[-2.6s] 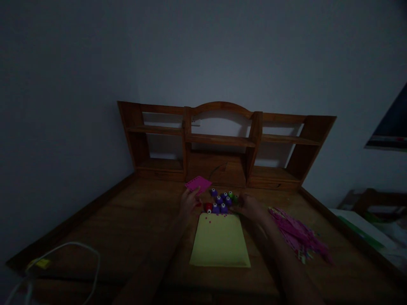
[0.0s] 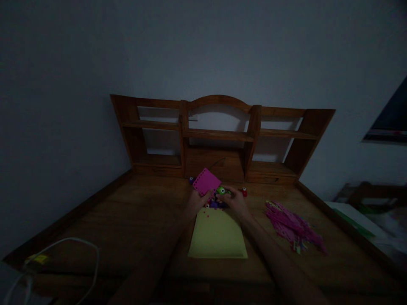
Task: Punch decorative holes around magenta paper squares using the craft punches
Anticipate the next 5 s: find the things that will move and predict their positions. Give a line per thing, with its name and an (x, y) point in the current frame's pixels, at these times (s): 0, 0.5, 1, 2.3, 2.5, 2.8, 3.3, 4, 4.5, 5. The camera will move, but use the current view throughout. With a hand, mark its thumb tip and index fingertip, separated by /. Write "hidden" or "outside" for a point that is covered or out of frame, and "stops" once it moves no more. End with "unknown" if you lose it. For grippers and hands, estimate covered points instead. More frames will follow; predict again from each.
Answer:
magenta paper square: (207, 181) (205, 183) (207, 185) (207, 186) (206, 185) (208, 186) (208, 187) (209, 187) stops
right hand: (218, 196)/(219, 187) (218, 196)/(220, 188) (218, 195)/(222, 188) (219, 195)/(221, 188) (217, 198)/(220, 189) (218, 199)/(218, 192) (220, 195)/(219, 193) stops

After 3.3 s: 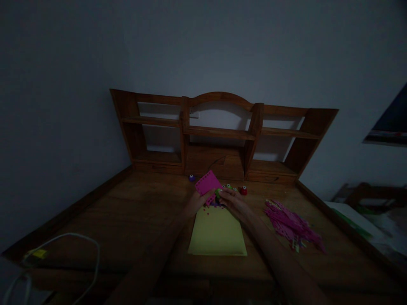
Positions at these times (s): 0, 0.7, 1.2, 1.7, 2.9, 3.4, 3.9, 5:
magenta paper square: (209, 185) (210, 185) (210, 186) (211, 187) (215, 182) (217, 182) (213, 184) (214, 180)
left hand: (214, 190)/(214, 190) (215, 190)/(213, 191) (215, 190)/(214, 195) (215, 192)/(215, 194) (213, 188)/(213, 200) (213, 188)/(214, 200) (216, 192)/(214, 196) (216, 189)/(214, 197)

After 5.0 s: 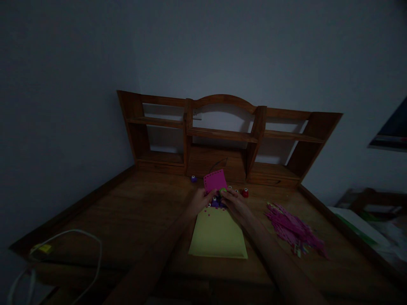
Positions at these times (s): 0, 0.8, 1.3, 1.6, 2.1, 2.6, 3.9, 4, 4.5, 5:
magenta paper square: (216, 181) (214, 181) (214, 181) (214, 181) (214, 182) (214, 182) (213, 181) (213, 180) (207, 176) (211, 177)
green craft punch: (223, 193) (222, 194) (221, 194) (223, 194) (222, 195) (222, 195) (221, 194) (222, 194) (224, 195) (232, 192)
left hand: (217, 190)/(215, 198) (216, 190)/(216, 197) (216, 190)/(216, 197) (216, 190)/(215, 196) (217, 192)/(215, 198) (218, 193)/(216, 199) (217, 191)/(216, 199) (216, 188)/(215, 198) (210, 183)/(211, 191) (213, 188)/(212, 194)
right hand: (223, 193)/(223, 190) (224, 192)/(223, 191) (224, 192)/(223, 190) (225, 191)/(224, 190) (223, 192)/(222, 191) (223, 193)/(221, 192) (224, 190)/(220, 193) (225, 189)/(220, 194) (226, 186)/(222, 195) (232, 186)/(230, 194)

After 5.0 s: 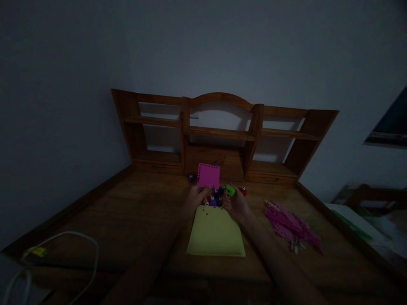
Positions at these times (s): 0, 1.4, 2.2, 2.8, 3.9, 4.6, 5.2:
right hand: (230, 184)/(228, 193) (226, 186)/(227, 195) (221, 192)/(224, 192) stops

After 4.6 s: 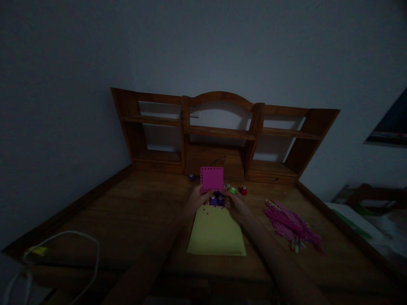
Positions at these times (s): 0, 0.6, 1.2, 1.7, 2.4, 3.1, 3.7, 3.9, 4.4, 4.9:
green craft punch: (232, 191) (233, 191) (233, 191) (231, 191) (230, 191) (231, 192) (234, 191) (232, 191) (228, 194) (217, 194)
left hand: (215, 191)/(212, 193) (215, 191)/(212, 191) (215, 191)/(212, 191) (215, 192)/(212, 194) (212, 191)/(211, 194) (213, 188)/(211, 191) (219, 193)/(221, 193) (218, 192)/(220, 192) (213, 187)/(212, 193) (212, 186)/(210, 191)

